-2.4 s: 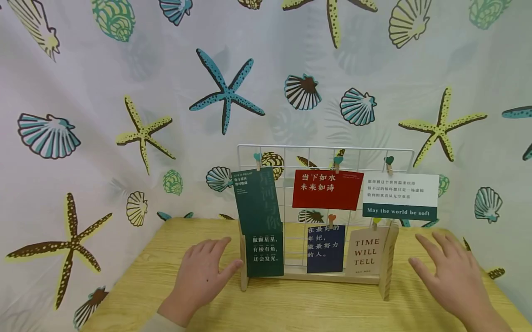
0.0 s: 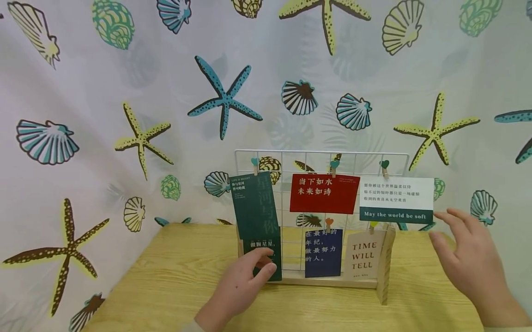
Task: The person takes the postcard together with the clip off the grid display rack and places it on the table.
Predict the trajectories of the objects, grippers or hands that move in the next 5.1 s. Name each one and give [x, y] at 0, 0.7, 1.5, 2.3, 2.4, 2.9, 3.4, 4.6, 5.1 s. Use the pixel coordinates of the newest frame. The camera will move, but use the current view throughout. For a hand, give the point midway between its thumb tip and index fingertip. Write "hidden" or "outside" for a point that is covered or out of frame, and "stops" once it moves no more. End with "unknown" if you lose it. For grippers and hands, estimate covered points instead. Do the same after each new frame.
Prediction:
left hand: [262, 248] [281, 246] [296, 235] [320, 219] [322, 219] [332, 210] [336, 204] [340, 196] [340, 198]
right hand: [404, 216] [400, 205] [387, 196] [374, 183] [374, 181] [369, 172] [363, 167] stops

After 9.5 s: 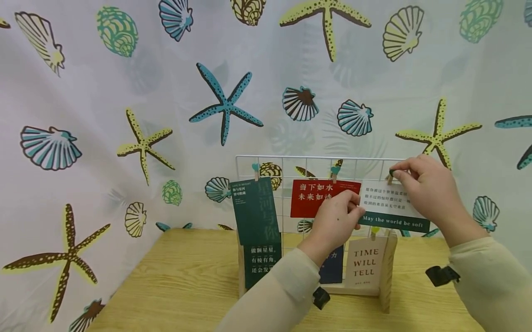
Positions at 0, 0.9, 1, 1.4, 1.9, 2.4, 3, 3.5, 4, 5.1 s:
white postcard with green stripe: [395, 206] [394, 204] [393, 204] [394, 207] [392, 207] [391, 211] [391, 216] [389, 223] [386, 228] [377, 247]
wooden clip with dark green heart: [391, 176] [392, 173] [393, 173] [394, 174] [396, 174] [399, 178] [401, 182] [401, 186] [402, 189] [405, 216]
left hand: [341, 202] [339, 202] [339, 203] [339, 206] [337, 207] [336, 210] [336, 214] [333, 220] [331, 225] [324, 241]
right hand: [367, 171] [369, 168] [369, 168] [371, 168] [372, 169] [375, 171] [376, 177] [376, 181] [376, 185] [379, 206]

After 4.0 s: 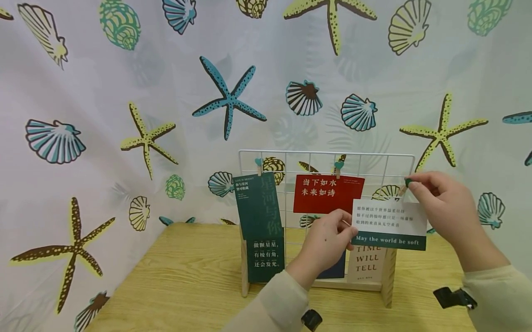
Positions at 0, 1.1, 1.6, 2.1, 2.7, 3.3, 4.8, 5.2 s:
white postcard with green stripe: [389, 224] [380, 242] [376, 251] [374, 259] [372, 269] [365, 278] [357, 295] [354, 296]
wooden clip with dark green heart: [406, 185] [408, 212] [410, 220] [408, 230] [412, 240] [415, 248] [406, 273] [402, 281]
left hand: [334, 221] [326, 237] [324, 244] [323, 251] [320, 260] [315, 268] [310, 282] [308, 282]
right hand: [380, 181] [383, 202] [385, 209] [382, 219] [385, 227] [387, 235] [379, 261] [376, 266]

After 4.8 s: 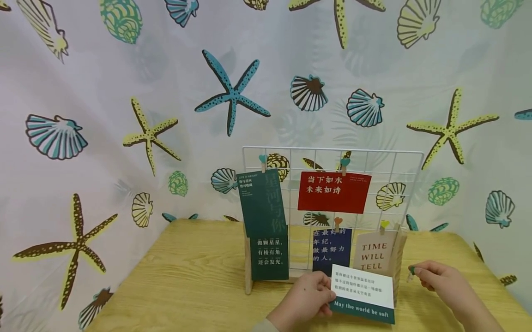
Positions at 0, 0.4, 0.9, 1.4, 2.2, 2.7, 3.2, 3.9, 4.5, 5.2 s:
white postcard with green stripe: [362, 293] [359, 295] [359, 301] [359, 305] [360, 309] [359, 310] [359, 310] [360, 311] stops
wooden clip with dark green heart: [411, 272] [408, 280] [408, 287] [407, 290] [404, 294] [403, 298] [401, 299] stops
left hand: [314, 280] [312, 281] [312, 285] [312, 292] [312, 296] [312, 294] [312, 292] [313, 292] [313, 293] [315, 286]
right hand: [384, 259] [381, 264] [381, 270] [380, 272] [376, 275] [373, 277] [372, 280] [372, 280] [372, 275] [377, 264]

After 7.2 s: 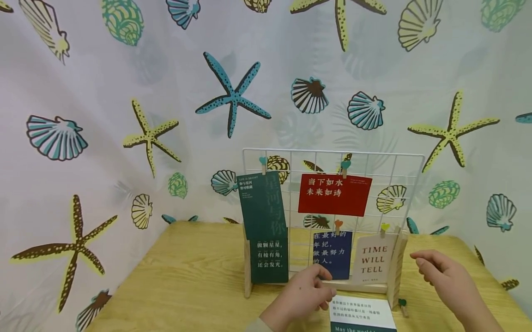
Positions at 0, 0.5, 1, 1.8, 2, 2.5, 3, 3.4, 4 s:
left hand: [314, 273] [313, 262] [313, 254] [309, 241] [307, 236] [298, 225] [287, 215] [283, 207] [283, 201]
right hand: [384, 245] [375, 235] [372, 228] [364, 217] [363, 213] [357, 205] [348, 189] [338, 181] [328, 165]

